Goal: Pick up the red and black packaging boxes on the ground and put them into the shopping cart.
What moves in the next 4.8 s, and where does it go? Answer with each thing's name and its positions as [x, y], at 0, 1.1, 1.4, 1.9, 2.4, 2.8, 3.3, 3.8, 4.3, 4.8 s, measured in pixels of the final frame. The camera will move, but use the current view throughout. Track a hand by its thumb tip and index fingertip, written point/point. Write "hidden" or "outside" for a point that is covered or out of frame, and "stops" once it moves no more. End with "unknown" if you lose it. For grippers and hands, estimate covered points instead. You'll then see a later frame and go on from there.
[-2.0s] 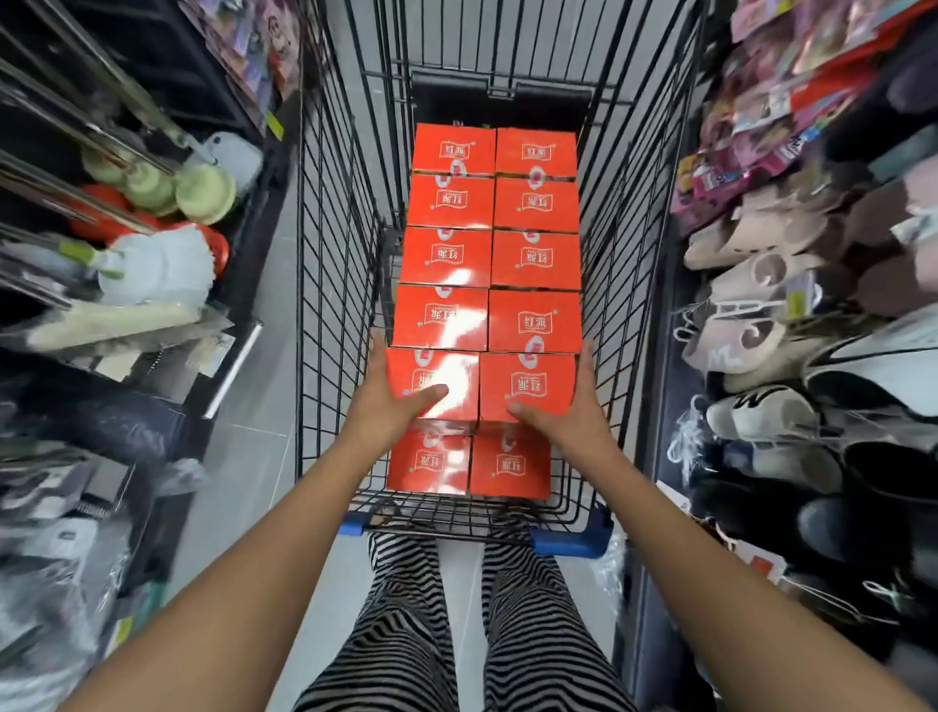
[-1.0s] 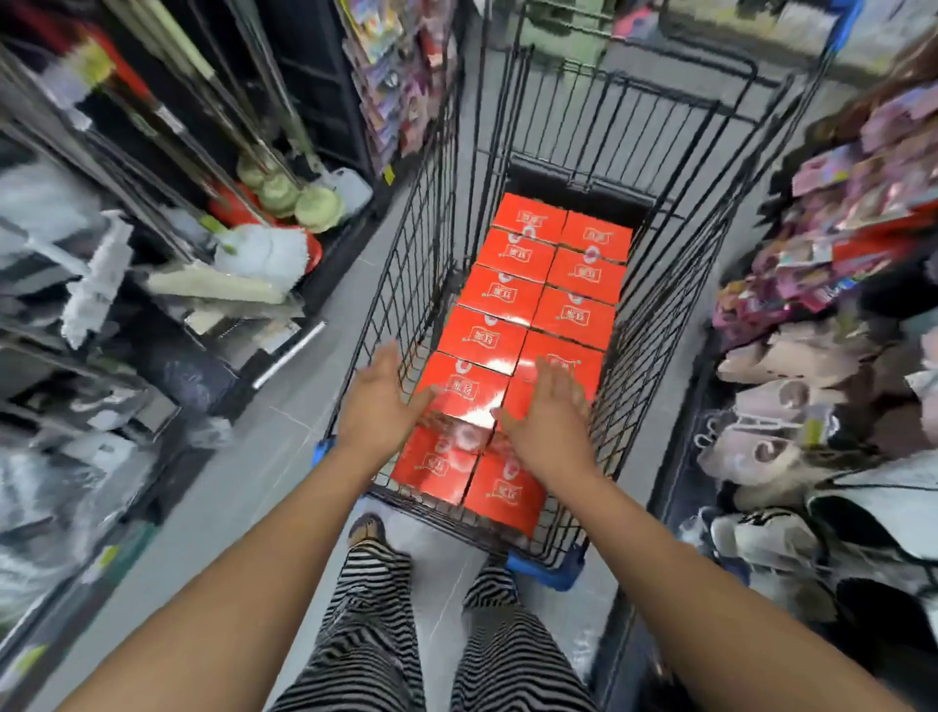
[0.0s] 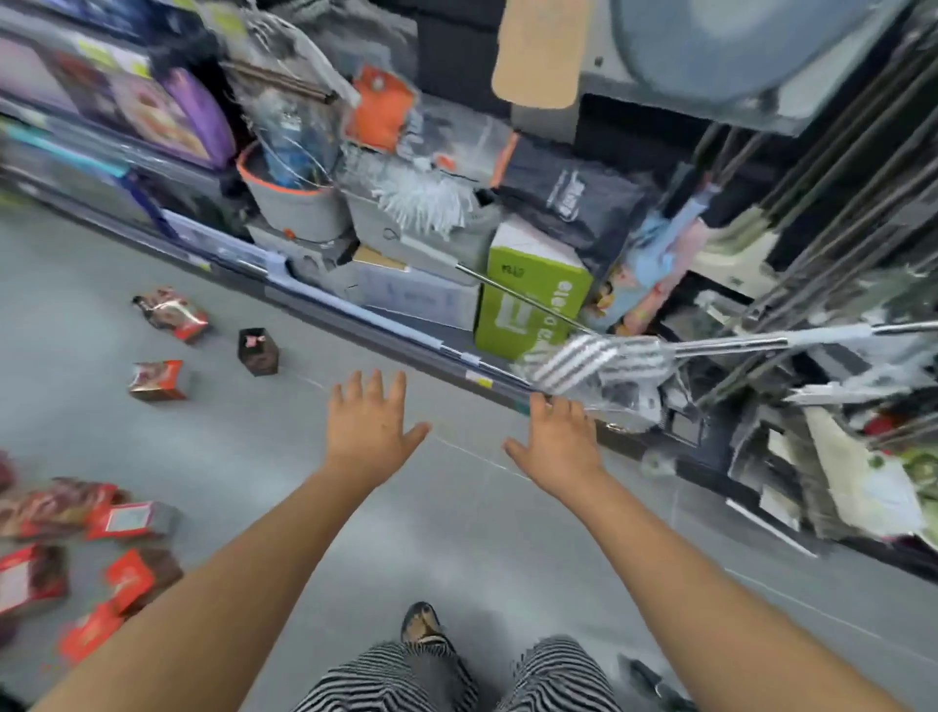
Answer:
red packaging box: [158, 380] [158, 380] [158, 380] [168, 377] [184, 371] [199, 376] [199, 377] [205, 366] [155, 287] [96, 207]
black packaging box: [258, 351] [258, 351] [258, 351] [251, 354] [246, 356] [245, 365] [247, 366] [267, 354] [225, 275] [195, 227]
left hand: [429, 416]/[397, 365] [182, 289]/[152, 289] [193, 334]/[170, 339] [177, 361]/[138, 363] [206, 374]/[171, 353] [208, 377]/[185, 361] [209, 373]/[188, 358] [211, 362]/[189, 342] [157, 279]/[137, 255] [94, 205]/[91, 155]
right hand: [502, 437]/[533, 401] [233, 268]/[252, 255] [236, 315]/[248, 296] [234, 361]/[232, 330] [228, 360]/[236, 328] [227, 365]/[247, 343] [247, 372]/[237, 349] [251, 352]/[257, 328] [201, 267]/[209, 237] [148, 209]/[173, 166]

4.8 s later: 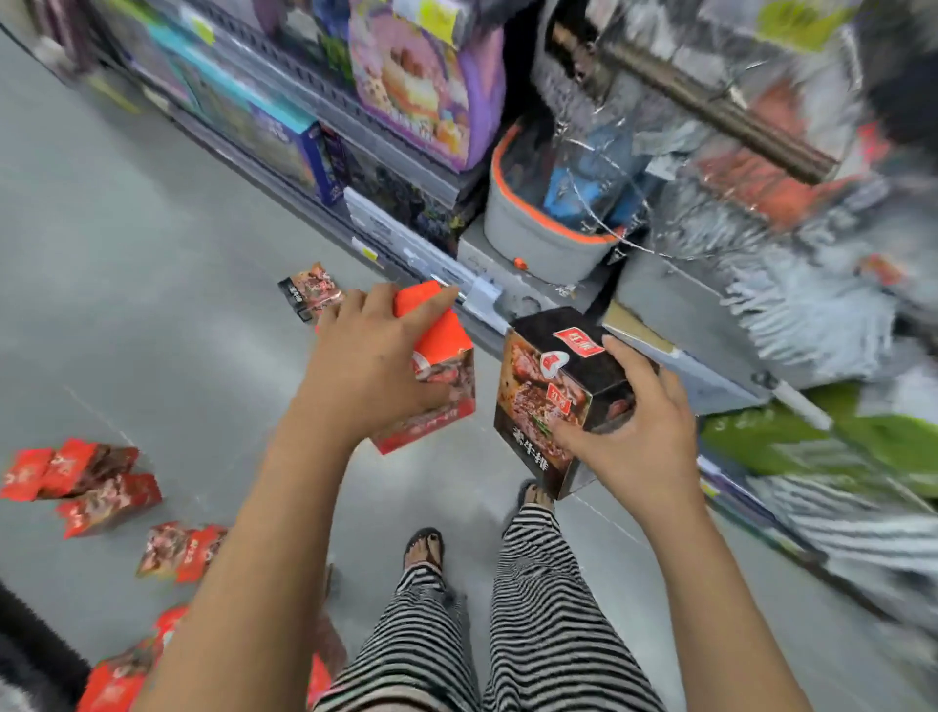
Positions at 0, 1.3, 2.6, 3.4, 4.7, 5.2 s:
red packaging box: [434, 364] hidden hidden outside outside outside
black packaging box: [560, 396] hidden hidden hidden outside outside

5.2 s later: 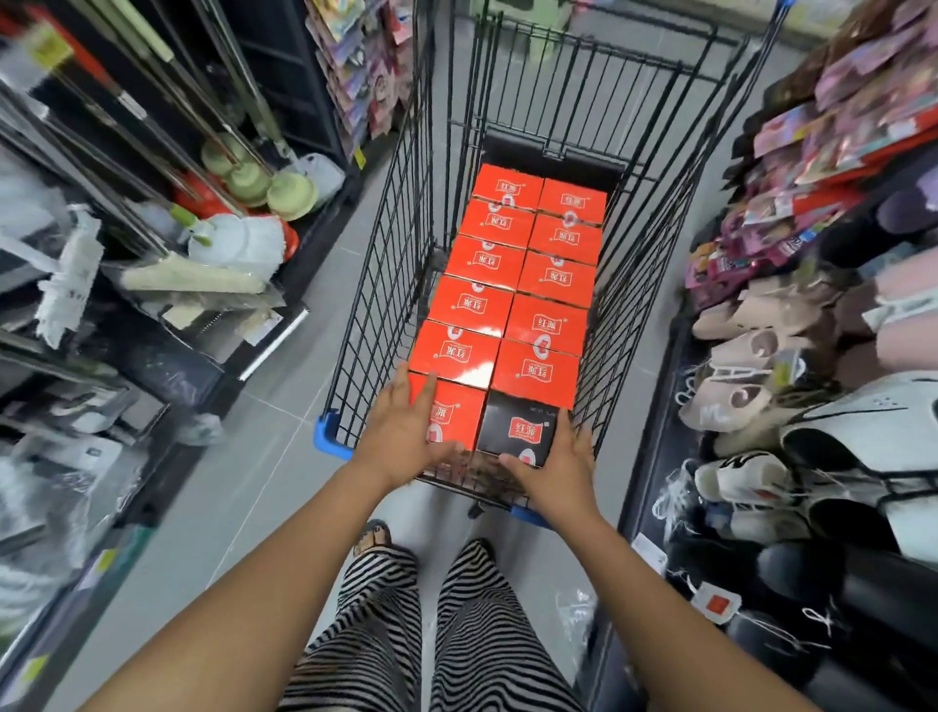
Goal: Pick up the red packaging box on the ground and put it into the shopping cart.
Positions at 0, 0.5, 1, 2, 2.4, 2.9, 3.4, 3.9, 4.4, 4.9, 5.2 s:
left hand: [464, 442]/[430, 362] [205, 555]/[149, 508] outside outside outside outside outside outside outside outside outside
right hand: [504, 450]/[563, 403] [209, 583]/[269, 514] outside outside outside outside outside outside outside outside outside

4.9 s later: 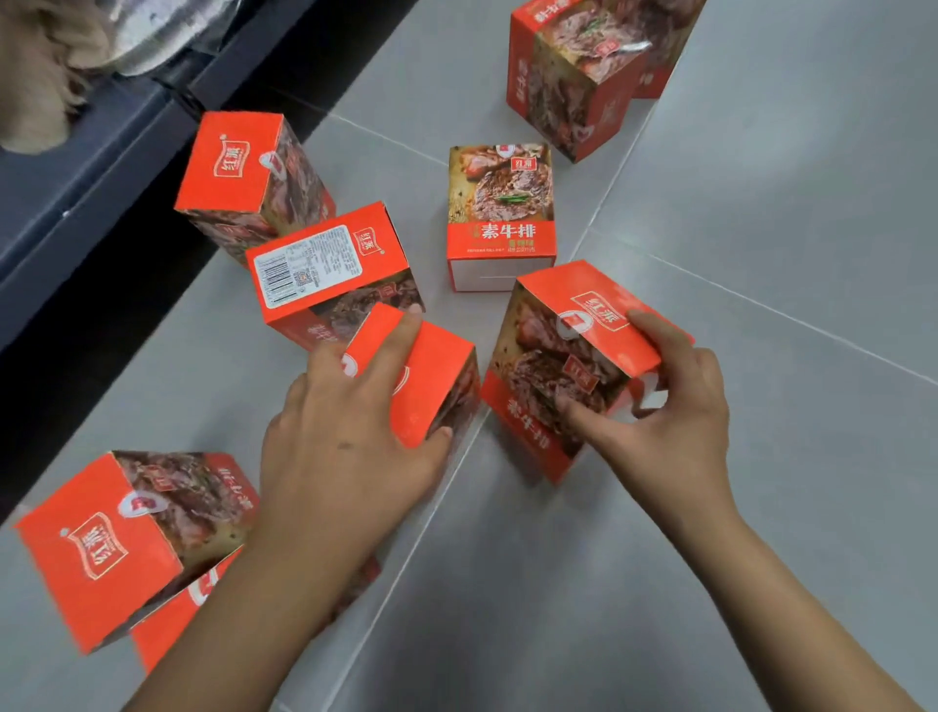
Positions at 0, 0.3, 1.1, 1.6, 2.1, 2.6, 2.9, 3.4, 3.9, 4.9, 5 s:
red packaging box: [415, 382] [282, 428] hidden hidden hidden hidden hidden hidden hidden hidden hidden
red packaging box: [575, 364] [564, 408] hidden hidden hidden hidden hidden hidden hidden hidden hidden
left hand: [449, 425]/[411, 297] [331, 468]/[244, 263] unknown
right hand: [563, 402]/[627, 307] [556, 467]/[637, 295] unknown

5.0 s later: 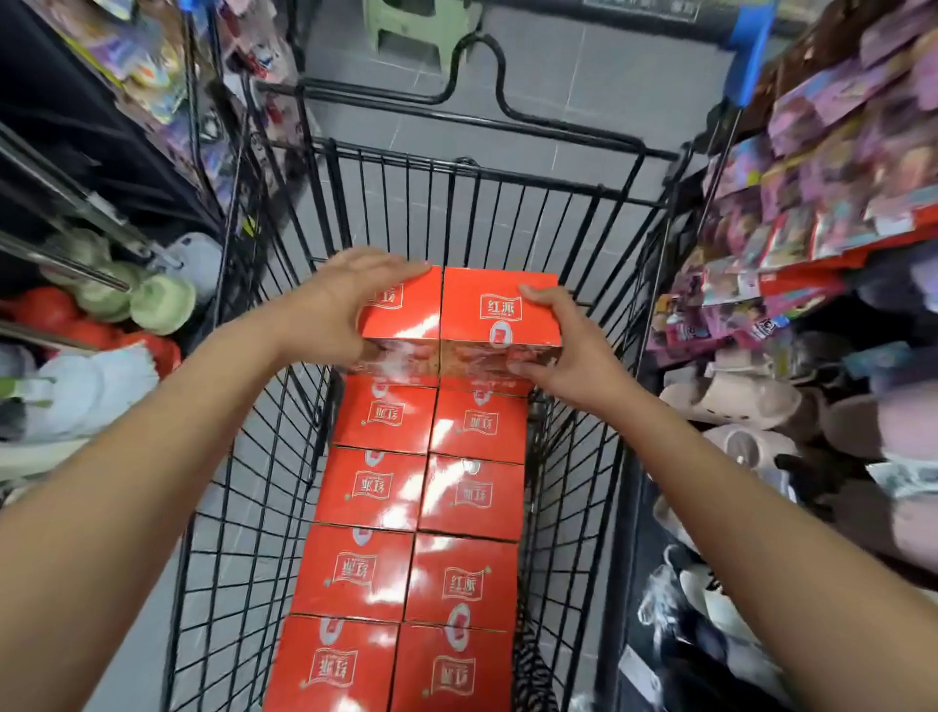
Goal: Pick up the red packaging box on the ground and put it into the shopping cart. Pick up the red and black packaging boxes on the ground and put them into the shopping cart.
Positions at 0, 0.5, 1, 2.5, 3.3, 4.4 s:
left hand: [379, 351]/[426, 254] [401, 277]/[341, 247] [411, 289]/[369, 237] outside unknown
right hand: [513, 368]/[519, 292] [502, 315]/[542, 265] [493, 339]/[553, 275] outside unknown

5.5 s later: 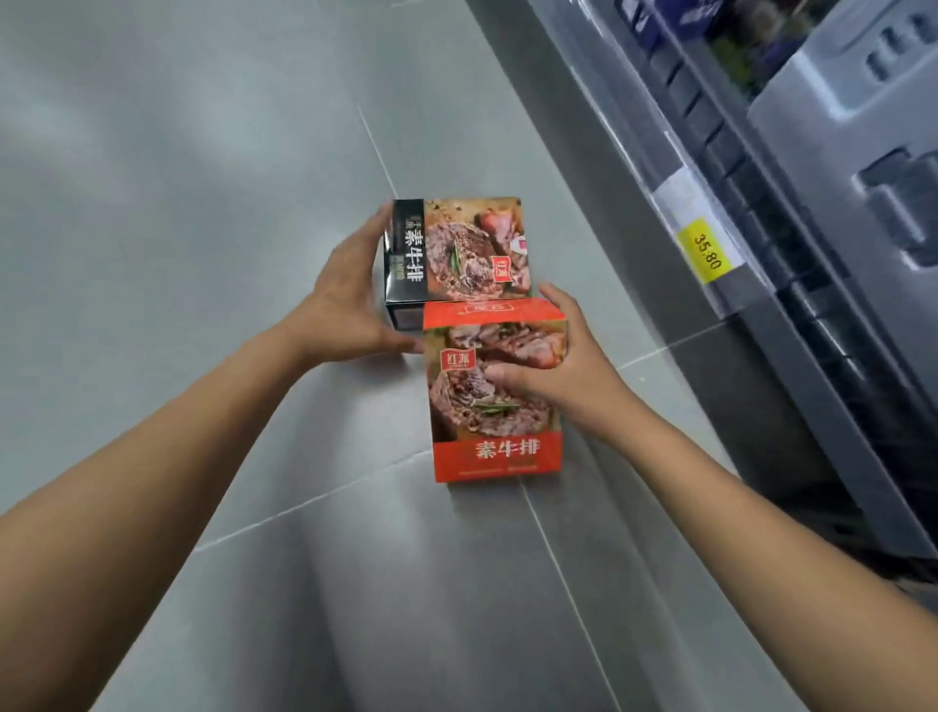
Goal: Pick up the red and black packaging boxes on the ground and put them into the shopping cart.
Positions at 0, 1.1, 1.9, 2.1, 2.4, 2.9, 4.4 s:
black packaging box: [457, 254] [376, 331] [26, 325] hidden hidden hidden hidden
red packaging box: [494, 391] [559, 376] [737, 432] hidden hidden hidden hidden
left hand: [441, 337]/[402, 203] [382, 371]/[340, 263] [110, 567]/[49, 237] unknown
right hand: [484, 378]/[531, 286] [529, 425]/[630, 341] [731, 547]/outside unknown

